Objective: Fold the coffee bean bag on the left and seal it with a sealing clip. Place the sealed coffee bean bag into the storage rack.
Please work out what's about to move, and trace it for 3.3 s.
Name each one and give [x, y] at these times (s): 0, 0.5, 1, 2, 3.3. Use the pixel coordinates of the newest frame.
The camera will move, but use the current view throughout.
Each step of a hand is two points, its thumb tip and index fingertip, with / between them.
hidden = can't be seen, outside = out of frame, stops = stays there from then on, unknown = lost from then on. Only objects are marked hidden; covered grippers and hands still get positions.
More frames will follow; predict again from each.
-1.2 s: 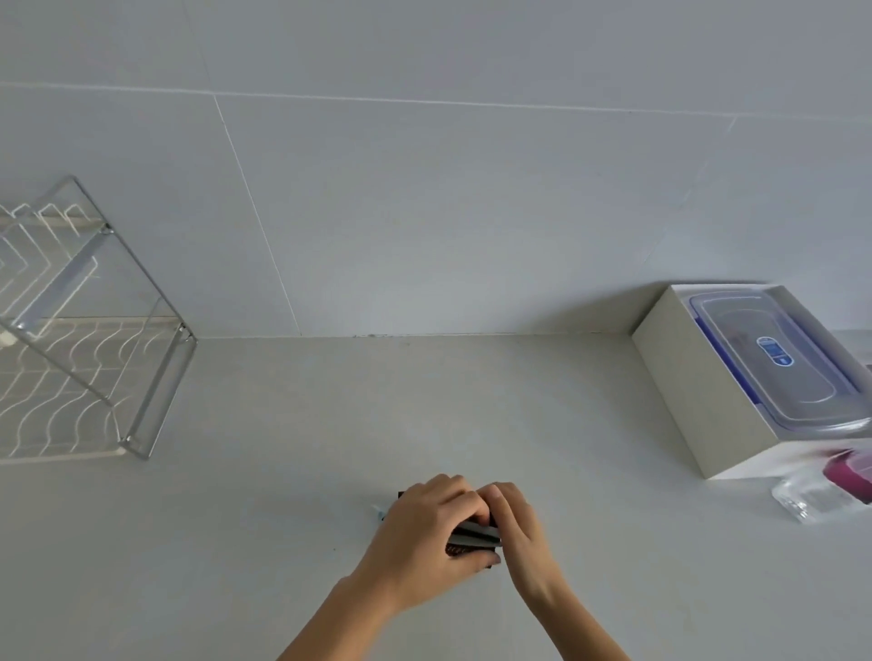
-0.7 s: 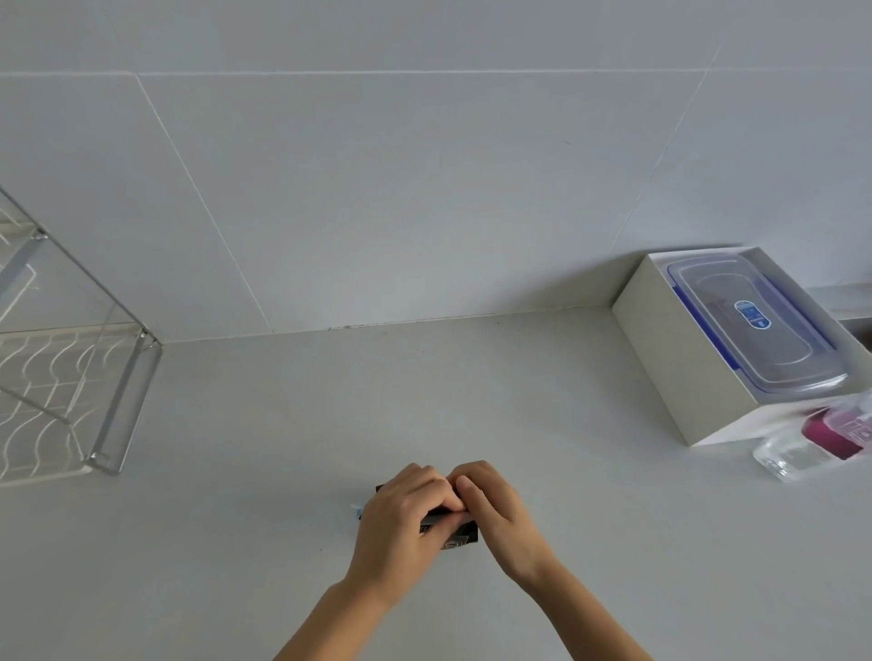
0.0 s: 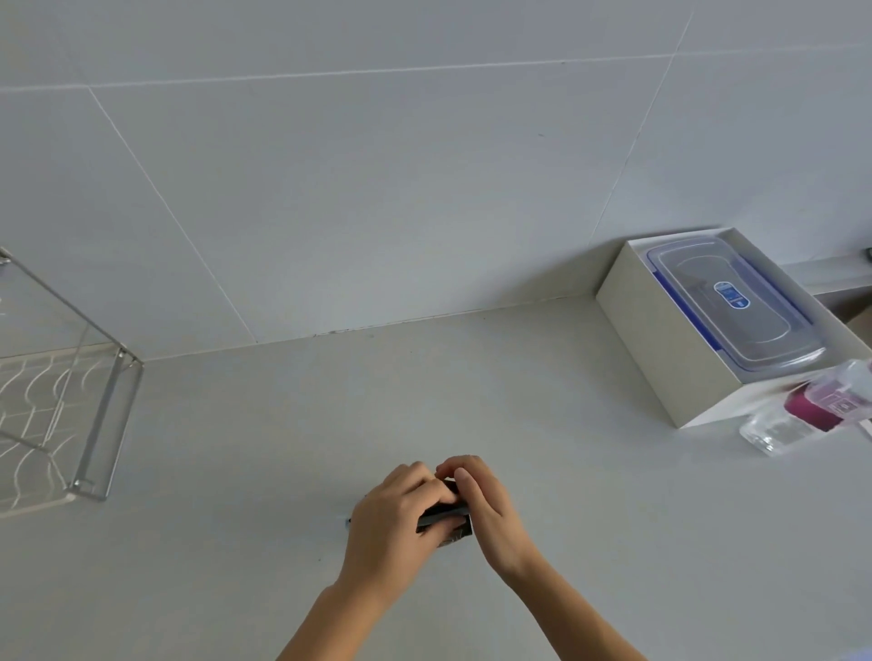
black coffee bean bag: [441, 519] [445, 512] [424, 505] [269, 457] outside
light blue sealing clip: [436, 514] [363, 533] [433, 479] [261, 401] outside
left hand: [464, 521]/[456, 504] [471, 489]/[459, 499] [431, 460]/[417, 442] [243, 496]/[232, 444] outside
right hand: [457, 473]/[436, 484] [466, 460]/[442, 470] [464, 456]/[431, 462] [302, 468]/[303, 429] outside

